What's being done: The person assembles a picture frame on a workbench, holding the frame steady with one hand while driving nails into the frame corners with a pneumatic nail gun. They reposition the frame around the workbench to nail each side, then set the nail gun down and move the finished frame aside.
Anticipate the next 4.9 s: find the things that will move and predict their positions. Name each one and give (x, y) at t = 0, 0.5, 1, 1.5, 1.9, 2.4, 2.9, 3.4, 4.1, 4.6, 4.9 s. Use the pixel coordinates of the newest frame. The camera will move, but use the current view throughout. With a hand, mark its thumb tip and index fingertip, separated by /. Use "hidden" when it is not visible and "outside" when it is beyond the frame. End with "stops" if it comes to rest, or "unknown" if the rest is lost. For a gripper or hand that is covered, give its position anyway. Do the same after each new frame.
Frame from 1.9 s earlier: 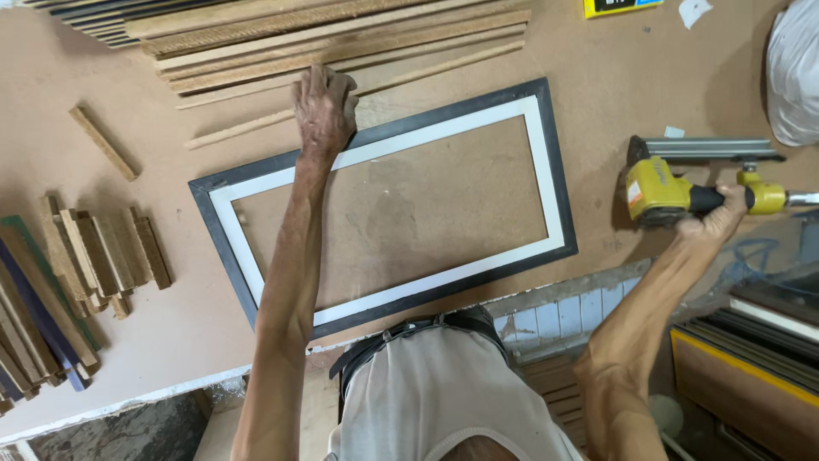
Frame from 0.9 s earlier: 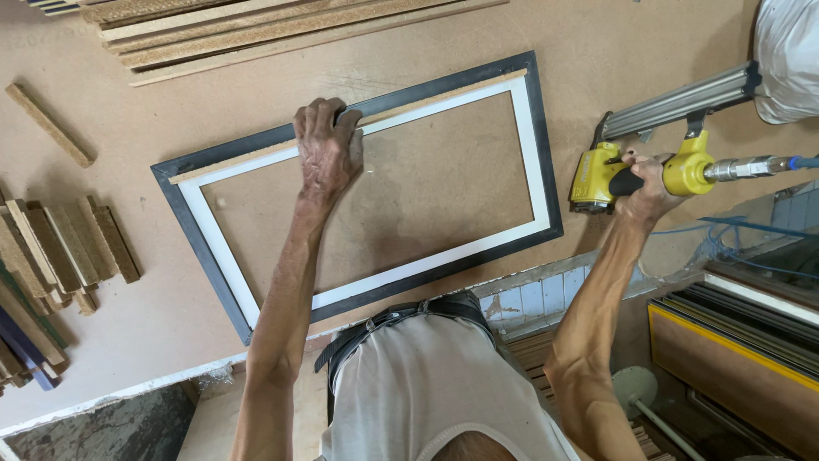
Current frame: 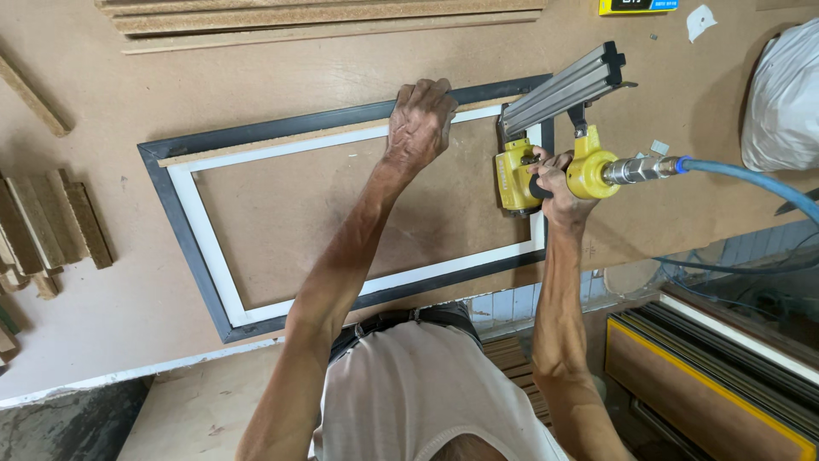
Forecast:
yellow pneumatic nail gun: (553, 164) (555, 171) (471, 175) (463, 175) (423, 182) (340, 188) (352, 200) (403, 176) (356, 169) (256, 137) (233, 142)
left hand: (448, 114)/(450, 106) (448, 117)/(449, 108) (369, 122)/(370, 112) (368, 119)/(369, 115) (338, 128)/(333, 111) (260, 139)/(264, 121) (258, 138)/(268, 123) (140, 224)/(116, 209) (197, 189)/(182, 175) (207, 184)/(192, 181) (208, 188)/(195, 184)
right hand: (547, 172)/(558, 169) (551, 178)/(563, 172) (462, 187)/(474, 193) (458, 187)/(468, 177) (419, 199)/(426, 187) (339, 201)/(343, 188) (354, 214)/(362, 199) (406, 181)/(415, 164) (363, 187)/(368, 191) (280, 151)/(287, 143) (260, 153)/(263, 148)

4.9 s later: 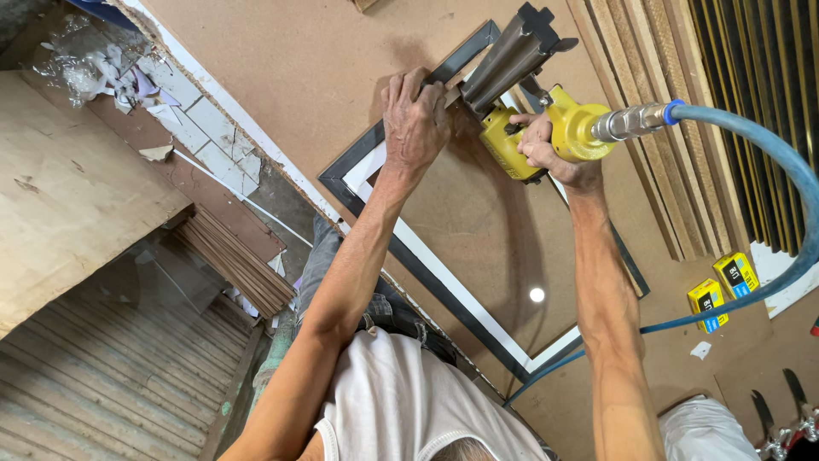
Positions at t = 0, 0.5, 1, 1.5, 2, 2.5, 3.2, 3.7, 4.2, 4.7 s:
black picture frame with white border: (484, 209) (484, 209) (484, 209) (484, 209) (484, 209) (484, 209) (484, 209) (496, 215) (521, 205) (647, 327)
yellow pneumatic nail gun: (531, 120) (537, 123) (543, 138) (537, 138) (530, 144) (468, 168) (478, 173) (593, 348) (557, 422) (571, 418)
short wooden strip: hidden hidden hidden (387, 86) (409, 120) (403, 125) (407, 127) (609, 373) stops
left hand: (438, 97)/(438, 85) (436, 100)/(438, 84) (393, 4)/outside (367, 113)/(366, 109) (387, 134)/(385, 125) (391, 137)/(385, 125) (390, 137)/(385, 128) (403, 101)/(405, 82) (480, 83)/(509, 20) (732, 368)/(749, 364)
right hand: (530, 145)/(541, 148) (531, 148)/(545, 147) (535, 165)/(546, 162) (528, 160)/(541, 159) (525, 170)/(534, 168) (466, 192)/(476, 194) (479, 200)/(486, 199) (584, 362)/(601, 361) (556, 427)/(571, 429) (568, 424)/(588, 424)

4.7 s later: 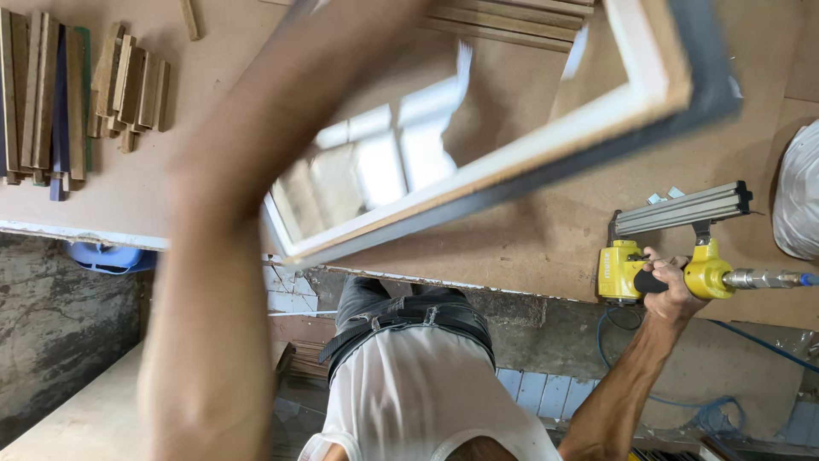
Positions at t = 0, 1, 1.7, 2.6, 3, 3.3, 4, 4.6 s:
black picture frame with white border: (493, 109) (418, 189) stops
yellow pneumatic nail gun: (663, 260) (670, 290) (655, 292) (660, 295) stops
long thin wooden strip: (467, 31) (415, 73) (419, 135) (424, 141) (423, 142) (422, 142) (417, 138) (425, 140)
left hand: (589, 61)/(604, 42) (431, 70)/(426, 54) (428, 141)/(434, 132) (495, 147)/(508, 135) (499, 149)/(519, 140) (505, 148)/(522, 140) (499, 146)/(498, 146) (509, 146)/(515, 136)
right hand: (664, 267)/(688, 251) (674, 295)/(716, 270) (655, 295)/(675, 291) (662, 303)/(681, 293) stops

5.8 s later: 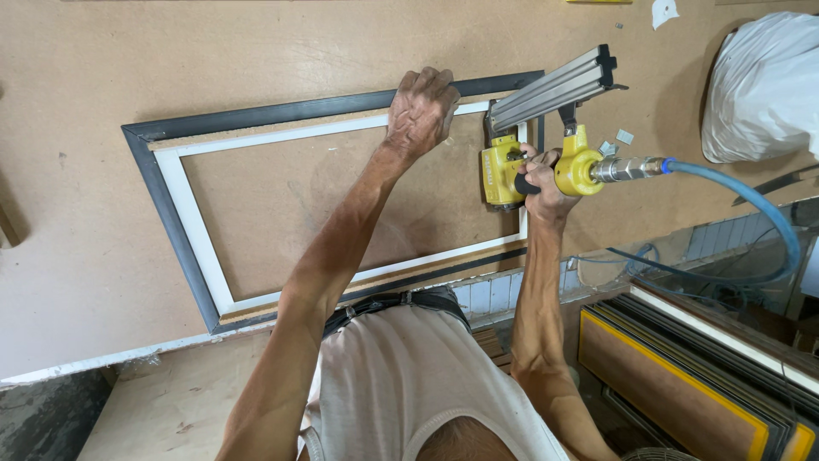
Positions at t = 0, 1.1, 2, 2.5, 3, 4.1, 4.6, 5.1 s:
yellow pneumatic nail gun: (540, 160) (457, 162) (346, 176) (354, 181) (345, 188) (341, 127) (341, 128) (348, 125)
left hand: (455, 103)/(450, 99) (362, 109)/(361, 103) (246, 118)/(252, 107) (265, 117)/(275, 105) (238, 124)/(231, 102) outside unknown
right hand: (536, 164)/(546, 163) (451, 172)/(463, 164) (341, 190)/(345, 196) (350, 195)/(357, 188) (334, 198)/(340, 206) (343, 135)/(342, 128) (346, 137)/(341, 125) (351, 135)/(353, 128)

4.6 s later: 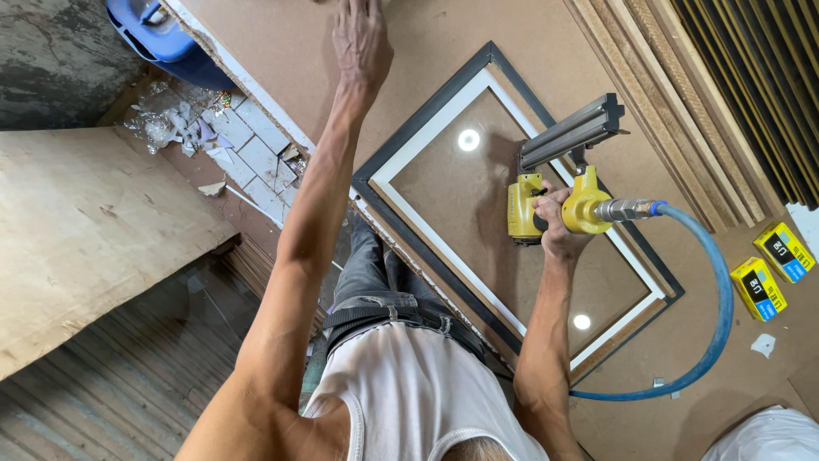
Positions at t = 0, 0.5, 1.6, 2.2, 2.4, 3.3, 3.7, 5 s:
yellow pneumatic nail gun: (554, 195) (557, 198) (557, 155) (538, 116) (540, 118) (539, 130) (540, 130) (477, 171)
right hand: (548, 201)/(557, 194) (550, 204)/(558, 202) (554, 178)/(564, 177) (542, 144)/(550, 142) (543, 146)/(552, 145) (539, 155)/(552, 152) (542, 146)/(553, 144) (486, 192)/(491, 191)

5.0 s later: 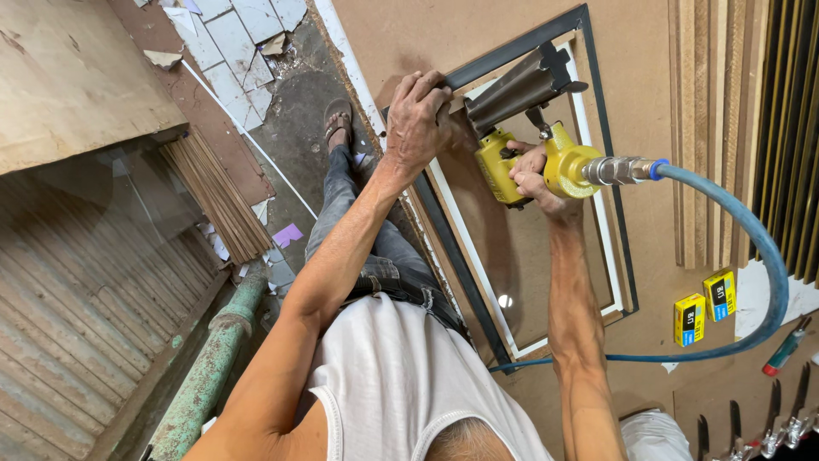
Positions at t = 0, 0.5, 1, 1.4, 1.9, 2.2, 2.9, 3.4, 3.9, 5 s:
black picture frame with white border: (514, 195) (514, 195) (514, 195) (524, 200) (528, 208) (548, 210) outside outside outside hidden
yellow pneumatic nail gun: (529, 149) (526, 148) (565, 246) (601, 408) (560, 400) (577, 386) stops
left hand: (445, 102)/(447, 93) (446, 103)/(447, 95) (427, 149)/(411, 89) (451, 102)/(451, 58) (476, 85)/(467, 58) (544, 108)/(535, 63) outside outside outside unknown
right hand: (522, 172)/(529, 173) (520, 172)/(528, 173) (555, 268)/(567, 260) (615, 421)/(610, 420) (566, 424)/(557, 416) (509, 356)/(495, 347) outside outside outside unknown

